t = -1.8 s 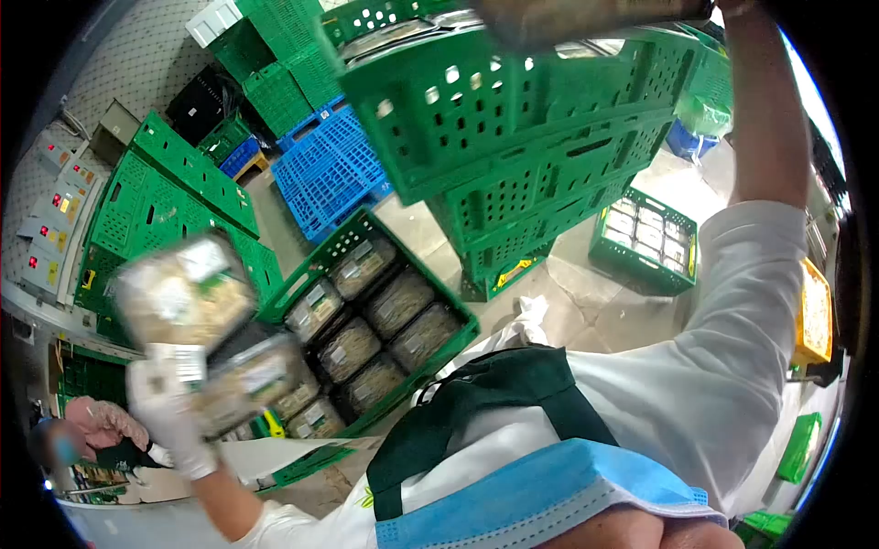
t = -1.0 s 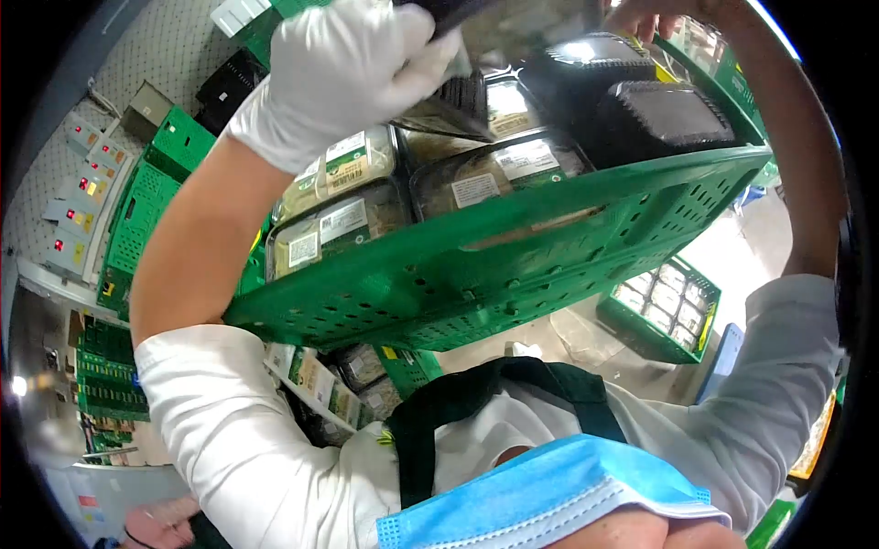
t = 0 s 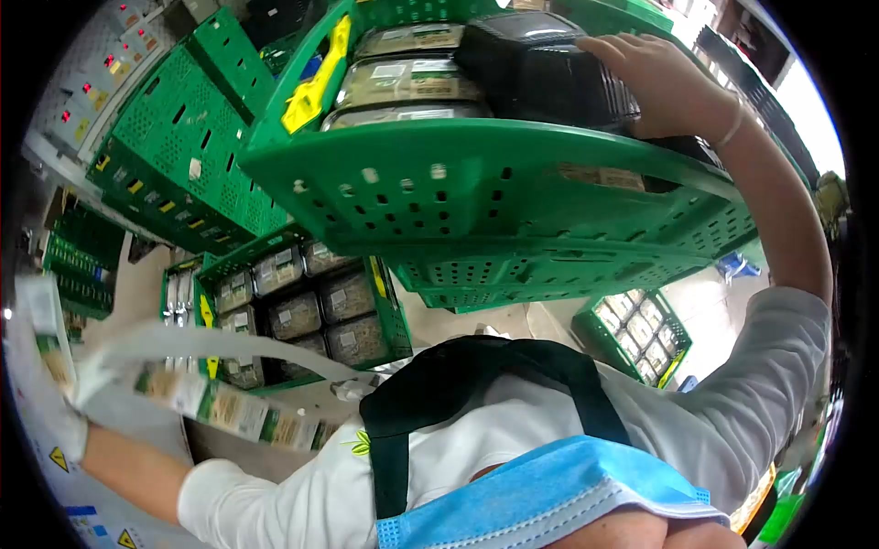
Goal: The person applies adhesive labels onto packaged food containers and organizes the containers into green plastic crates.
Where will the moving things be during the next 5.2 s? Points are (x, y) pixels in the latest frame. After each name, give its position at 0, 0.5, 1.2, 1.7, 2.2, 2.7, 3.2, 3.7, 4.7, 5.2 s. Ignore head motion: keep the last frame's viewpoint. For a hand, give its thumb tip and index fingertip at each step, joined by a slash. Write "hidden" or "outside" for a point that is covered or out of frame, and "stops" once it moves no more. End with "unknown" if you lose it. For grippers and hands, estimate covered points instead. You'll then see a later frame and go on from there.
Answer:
long strip of adhesive labels: (151, 377) (219, 496) (226, 415) (231, 424) (232, 399) (203, 374) (254, 346) (227, 383) (224, 390) (245, 396)
pair of black sprout containers: (239, 329) (239, 329) (228, 348) (186, 308) (326, 41) hidden hidden hidden hidden hidden
black sprout container: (233, 290) (233, 290) (233, 290) (233, 290) (233, 290) (233, 290) (232, 289) (219, 339) (217, 336) (233, 352)
left hand: (31, 298)/(20, 287) (199, 497)/(205, 490) (215, 416)/(219, 412) (224, 417)/(229, 416) (224, 383)/(230, 388) (193, 346)/(202, 348) (235, 293)/(240, 294) (215, 354)/(220, 351) (213, 358)/(216, 354) (229, 372)/(234, 372)
right hand: (635, 110)/(582, 35) (537, 38)/(476, 5) (231, 338)/(245, 326) (174, 284)/(183, 278) (294, 29)/(318, 21) (161, 197)/(177, 192) (284, 248)/(295, 238) (288, 255)/(302, 250) (97, 153)/(91, 129) (394, 35)/(360, 9)

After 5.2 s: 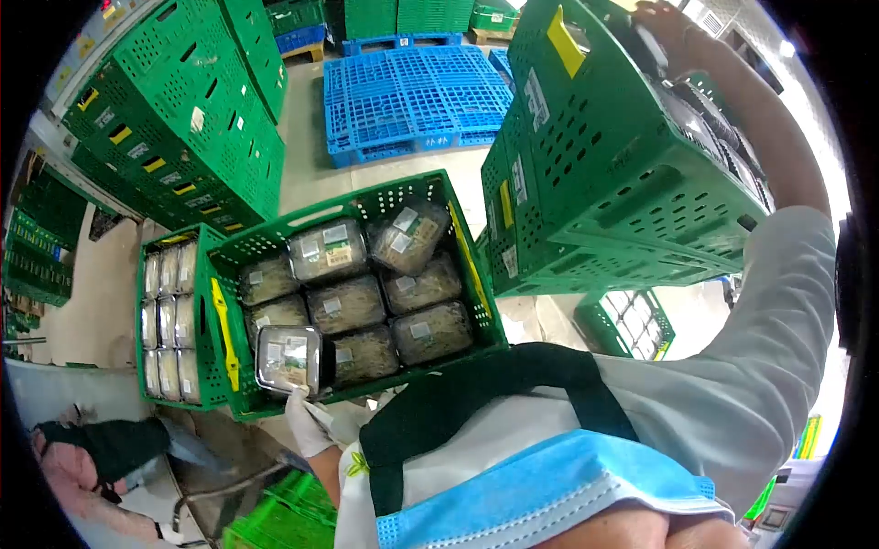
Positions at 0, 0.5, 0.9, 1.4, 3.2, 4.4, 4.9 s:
long strip of adhesive labels: (330, 419) (295, 426) (293, 427) (287, 424) (683, 98) (475, 432) (329, 532)
black sprout container: (290, 360) (267, 359) (268, 366) (264, 360) (691, 2) hidden hidden
pair of black sprout containers: (368, 243) (368, 243) (361, 238) (363, 247) (758, 92) hidden hidden
left hand: (301, 390)/(306, 389) (278, 397)/(278, 382) (276, 405)/(277, 394) (272, 401)/(273, 388) unknown
right hand: (656, 67)/(626, 21) (519, 111)/(489, 62) (364, 234)/(364, 225) (355, 221)/(366, 221) (760, 84)/(761, 74) (734, 108)/(727, 96) (340, 438)/(330, 424)

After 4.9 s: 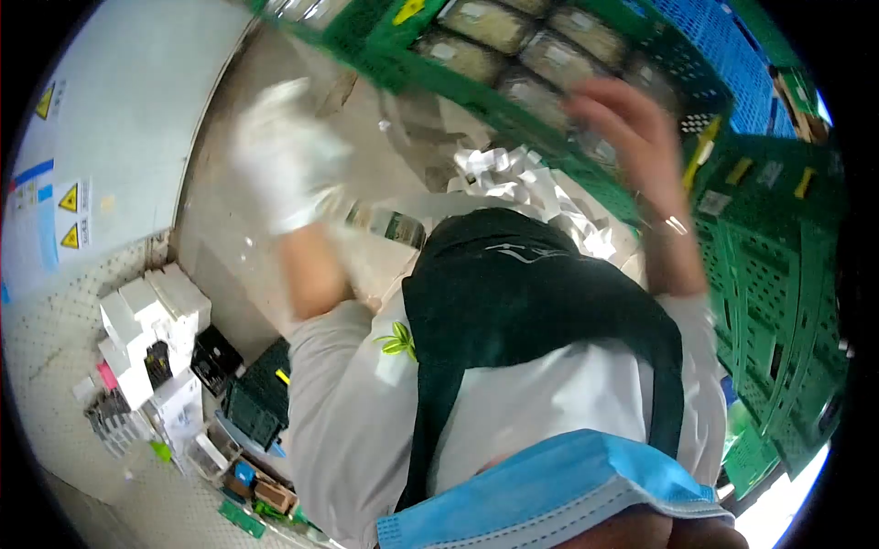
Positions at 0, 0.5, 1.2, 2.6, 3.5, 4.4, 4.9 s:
long strip of adhesive labels: (364, 217) (366, 103) (361, 55) (444, 4) outside (520, 29) (517, 53)
left hand: (278, 115)/(292, 106) (356, 96)/(365, 88) (357, 58)/(367, 53) outside/(442, 5) outside/(451, 1) (508, 28)/(507, 26) (515, 49)/(511, 50)
right hand: (585, 109)/(575, 90) (378, 96)/(376, 87) (475, 59)/(472, 45) outside outside (580, 16)/(583, 14) (598, 37)/(604, 33)

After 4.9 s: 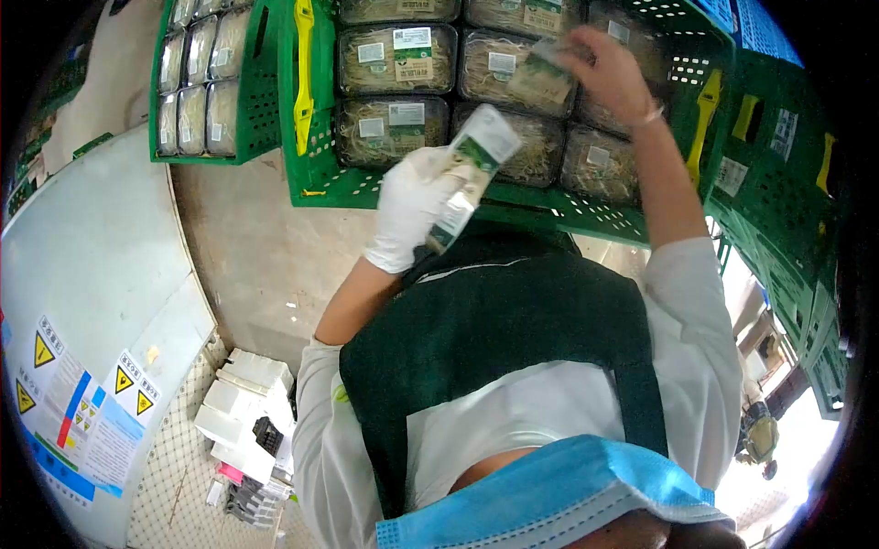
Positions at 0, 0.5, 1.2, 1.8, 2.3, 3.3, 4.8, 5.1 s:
long strip of adhesive labels: (470, 172) (470, 190) (403, 215) (478, 206) (483, 195) (509, 181) (196, 284) (174, 192)
left hand: (465, 173)/(459, 164) (463, 189)/(467, 136) (402, 234)/(404, 188) (477, 174)/(474, 170) (476, 207)/(481, 183) (495, 186)/(496, 173) (189, 289)/(193, 282) (167, 192)/(174, 186)
right hand: (559, 62)/(562, 43) (488, 173)/(486, 141) (537, 126)/(520, 95) (497, 179)/(496, 157) (627, 169)/(619, 142) (638, 101)/(645, 73) (205, 101)/(192, 75) (233, 39)/(223, 37)

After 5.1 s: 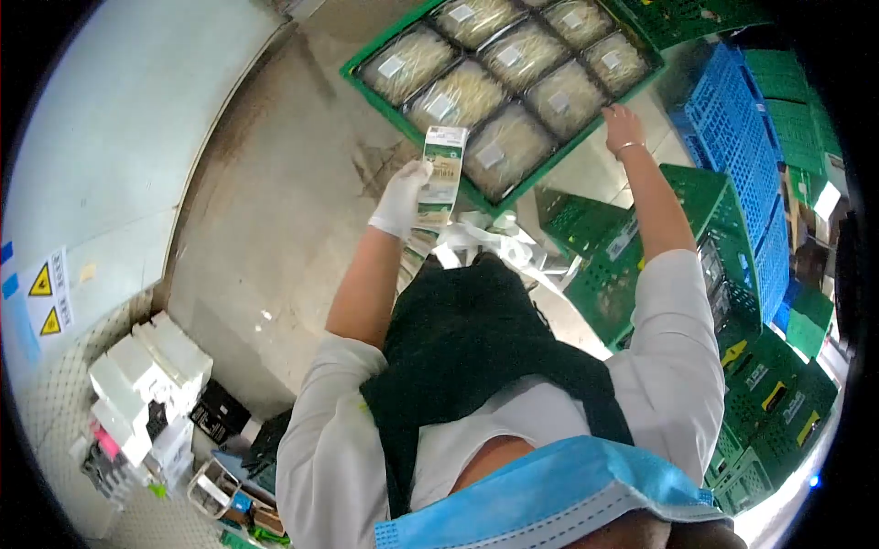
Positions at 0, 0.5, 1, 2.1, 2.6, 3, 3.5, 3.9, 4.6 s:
long strip of adhesive labels: (439, 174) (438, 122) (384, 102) (382, 271) (407, 227) (392, 214) (408, 184) (399, 180) (490, 158)
green crate of sprout containers: (505, 75) (505, 77) (497, 114) (496, 132) stops
left hand: (431, 164)/(440, 166) (429, 123)/(429, 135) (376, 97)/(372, 103) (374, 275)/(375, 275) (403, 223)/(406, 224) (386, 221)/(388, 216) (405, 175)/(402, 184) (391, 185)/(392, 185) (483, 161)/(480, 165)
right hand: (614, 127)/(606, 108) (598, 128)/(595, 113) (525, 203)/(528, 196) (416, 167)/(414, 139) (418, 224)/(415, 209) (437, 97)/(438, 83) (418, 159)/(420, 147) (423, 32)/(431, 17) (535, 53)/(539, 39)

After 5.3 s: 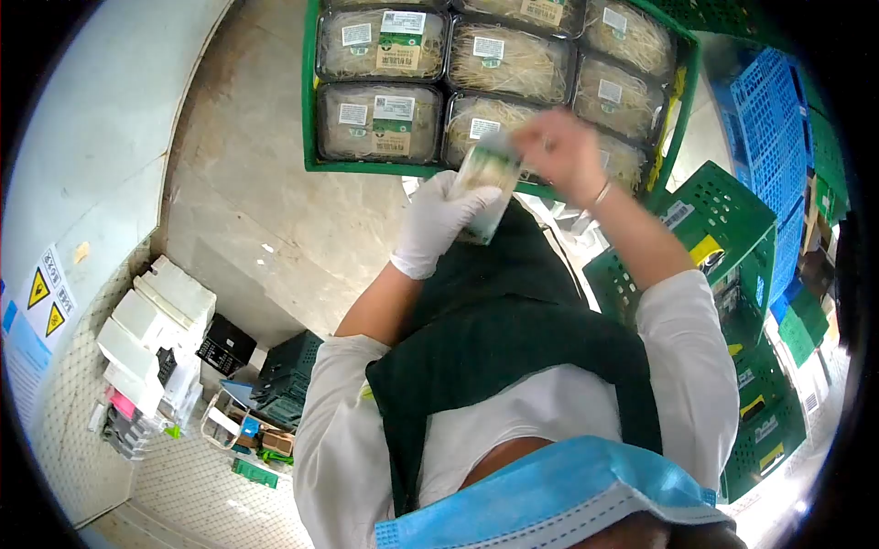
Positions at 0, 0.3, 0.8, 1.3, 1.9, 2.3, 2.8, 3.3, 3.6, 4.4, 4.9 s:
long strip of adhesive labels: (485, 188) (471, 208) (473, 247) (462, 230) (533, 243) (559, 242) (558, 216) (565, 208) (561, 194) (503, 121) (488, 117)
pair of black sprout containers: (615, 126) (615, 126) (615, 126) (615, 126) (615, 126) (615, 126) (615, 126) (615, 126) (615, 126) (610, 132) (652, 177)
left hand: (484, 193)/(480, 188) (463, 218)/(463, 206) (472, 231)/(472, 226) (452, 233)/(455, 219) (531, 241)/(528, 236) (548, 247)/(548, 227) (558, 220)/(552, 218) (557, 214)/(558, 204) (555, 191)/(547, 186) (482, 101)/(460, 95) (471, 98)/(448, 95)
right hand: (522, 141)/(519, 122) (531, 68)/(540, 41) (492, 219)/(490, 199) (516, 170)/(528, 135) (651, 179)/(652, 166) (598, 231)/(598, 200) (656, 109)/(665, 101) (593, 211)/(590, 193) (662, 85)/(663, 71) (651, 125)/(663, 135) (701, 170)/(707, 181)

